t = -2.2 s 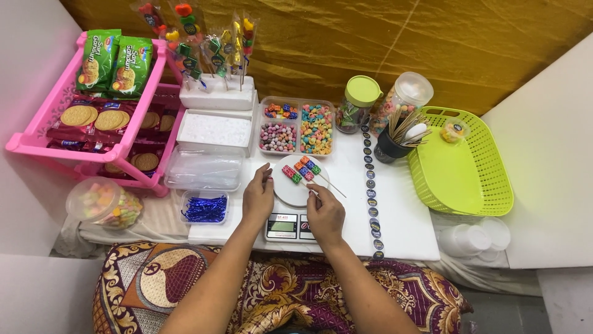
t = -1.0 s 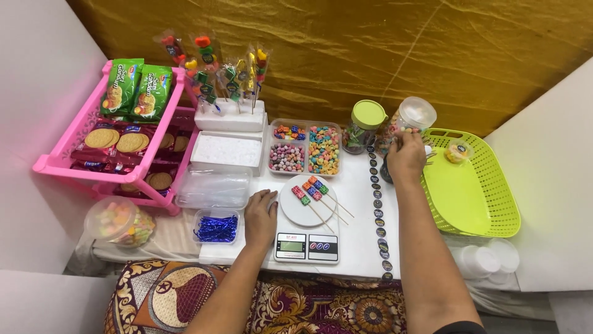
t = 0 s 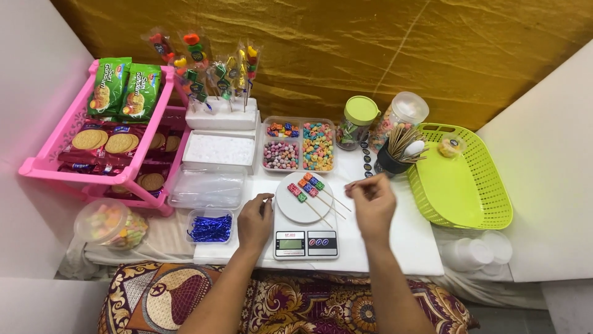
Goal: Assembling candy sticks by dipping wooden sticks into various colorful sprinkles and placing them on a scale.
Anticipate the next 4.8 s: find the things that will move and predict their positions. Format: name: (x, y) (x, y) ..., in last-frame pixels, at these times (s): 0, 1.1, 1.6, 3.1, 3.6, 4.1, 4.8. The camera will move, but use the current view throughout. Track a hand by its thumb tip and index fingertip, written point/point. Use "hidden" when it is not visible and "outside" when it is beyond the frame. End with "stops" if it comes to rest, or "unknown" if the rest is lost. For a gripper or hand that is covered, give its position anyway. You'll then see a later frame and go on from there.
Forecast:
thin wooden skewer: (357, 186) (290, 199) (287, 197) (289, 195) (290, 200) stops
orange candy cube: hidden hidden hidden (270, 169) (268, 175) (272, 178) (277, 182)
left hand: (267, 202)/(272, 198) (273, 141)/(279, 128) (275, 130)/(278, 127) (269, 174)/(266, 164) (265, 181)/(266, 169) (269, 185)/(272, 172) (275, 186)/(272, 180)
right hand: (353, 188)/(356, 185) (303, 225)/(297, 205) (304, 224)/(296, 206) (309, 222)/(296, 205) (309, 222)/(297, 206) (308, 222)/(295, 207) (305, 218)/(296, 205)

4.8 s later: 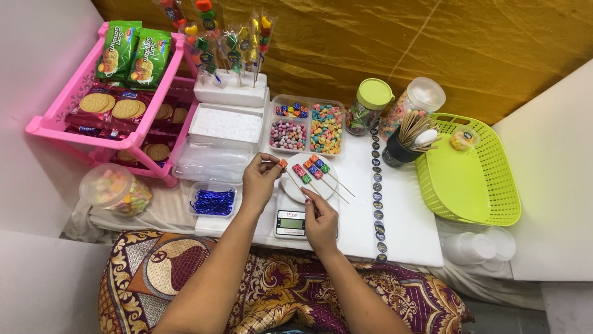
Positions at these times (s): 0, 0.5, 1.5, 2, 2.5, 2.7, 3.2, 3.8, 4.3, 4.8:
orange candy cube: (283, 163) (287, 167) (288, 173) (290, 174) stops
left hand: (280, 167)/(278, 160) (284, 172)/(283, 165) (286, 172)/(276, 169) (288, 174)/(279, 169) (274, 171)/(277, 164) (277, 176)/(278, 165) (278, 180)/(278, 181) (272, 148)/(269, 154) (280, 114)/(287, 111) (282, 114)/(282, 114)

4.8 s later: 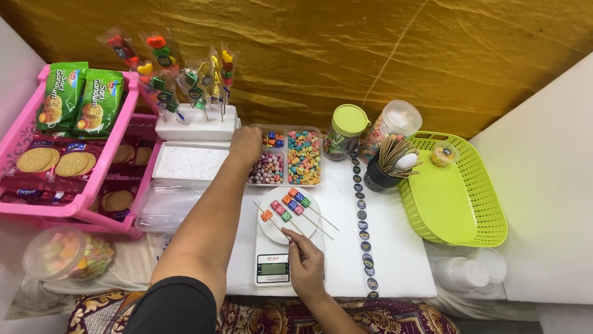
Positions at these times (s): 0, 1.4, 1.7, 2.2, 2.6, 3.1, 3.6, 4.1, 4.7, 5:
orange candy cube: hidden (252, 197) (252, 198) (256, 202) (258, 204) (263, 207) (265, 209) (266, 212) stops
left hand: (253, 141)/(253, 141) (244, 201)/(247, 193) (246, 201)/(249, 194) (251, 204)/(254, 197) (253, 207)/(252, 202) (257, 211)/(258, 206) (258, 213)/(259, 207) (261, 216)/(257, 205) (255, 210)/(253, 204) (253, 170)/(255, 169)

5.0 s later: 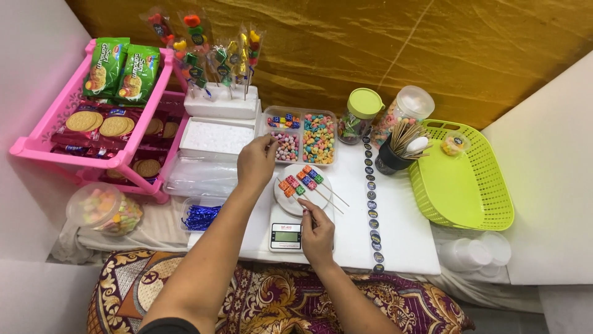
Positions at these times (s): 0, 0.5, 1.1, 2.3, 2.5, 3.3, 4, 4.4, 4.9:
orange candy cube: hidden hidden hidden (285, 135) (279, 149) (273, 180) (276, 184) stops
left hand: (275, 144)/(276, 144) (274, 131)/(276, 128) (278, 127)/(279, 119) (285, 140)/(284, 140) (278, 156)/(278, 139) (269, 183)/(272, 163) (273, 186)/(279, 166) (269, 184)/(276, 162) (279, 186)/(272, 171)

